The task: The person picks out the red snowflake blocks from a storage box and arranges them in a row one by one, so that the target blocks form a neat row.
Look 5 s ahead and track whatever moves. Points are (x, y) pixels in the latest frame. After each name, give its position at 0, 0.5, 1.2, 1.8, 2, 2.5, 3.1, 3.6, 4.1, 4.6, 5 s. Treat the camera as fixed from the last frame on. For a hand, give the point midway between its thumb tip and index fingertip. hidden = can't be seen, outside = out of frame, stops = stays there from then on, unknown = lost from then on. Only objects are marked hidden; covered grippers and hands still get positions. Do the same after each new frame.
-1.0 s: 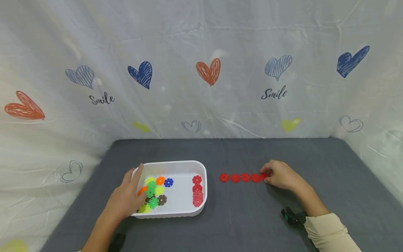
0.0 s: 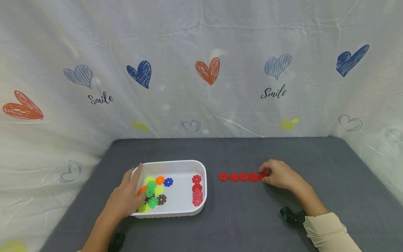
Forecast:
red snowflake block: (196, 179) (196, 179) hidden hidden hidden (186, 184) (191, 179) (196, 177) (208, 172) (226, 172) (243, 173)
right hand: (260, 178) (211, 173) (190, 193) (189, 191) (186, 192) (181, 186) (188, 178) (195, 176) (208, 172) (226, 170) (242, 170)

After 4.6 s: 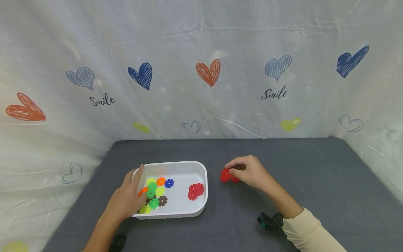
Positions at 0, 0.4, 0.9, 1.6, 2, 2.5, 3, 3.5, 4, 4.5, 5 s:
red snowflake block: (227, 173) (244, 174) (261, 174) (274, 178) stops
right hand: (227, 171) (243, 172) (261, 171) (273, 177) (272, 179) (270, 177) (214, 175) (187, 190) (183, 185) (189, 200) (192, 196)

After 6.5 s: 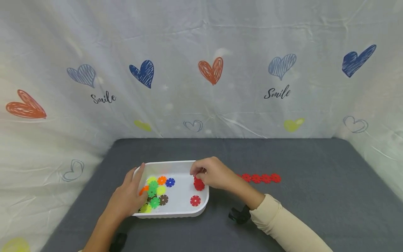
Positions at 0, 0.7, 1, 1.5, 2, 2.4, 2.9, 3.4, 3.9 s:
red snowflake block: (198, 177) (203, 174) (208, 175) (223, 175) (243, 176) (257, 177) (275, 174) (288, 177) (286, 178)
right hand: (193, 177) (202, 172) (207, 175) (222, 174) (244, 176) (256, 176) (275, 171) (287, 176) (283, 179)

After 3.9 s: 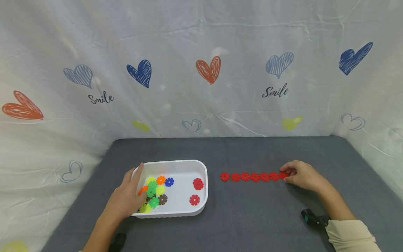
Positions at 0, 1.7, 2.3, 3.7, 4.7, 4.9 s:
red snowflake block: (195, 200) (195, 200) (193, 198) (191, 189) (205, 180) (209, 181)
right hand: (282, 177) (187, 201) (191, 196) (189, 187) (204, 178) (208, 178)

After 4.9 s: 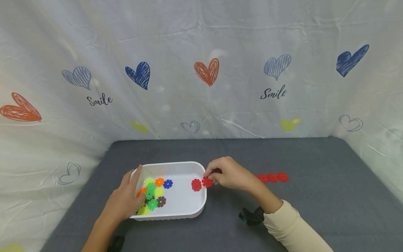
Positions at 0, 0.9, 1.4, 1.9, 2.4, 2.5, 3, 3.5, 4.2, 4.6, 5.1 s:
red snowflake block: (207, 182) (250, 177) (282, 175) (295, 175) stops
right hand: (207, 179) (250, 175) (280, 173) (296, 173) (296, 174) (296, 174) (293, 176) (241, 173) (186, 187) stops

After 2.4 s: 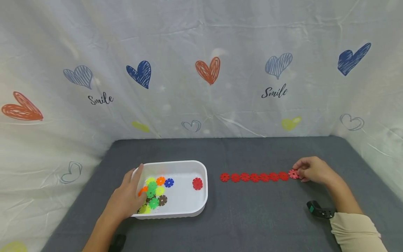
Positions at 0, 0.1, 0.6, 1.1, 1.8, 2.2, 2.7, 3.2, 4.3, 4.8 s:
red snowflake block: (198, 183) (198, 183) (198, 183) (198, 183) hidden hidden hidden (188, 185) (216, 172) (241, 173)
right hand: (297, 173) (297, 173) (294, 175) (242, 172) (187, 186) (186, 185) (187, 187) (187, 187) (211, 173) (235, 175)

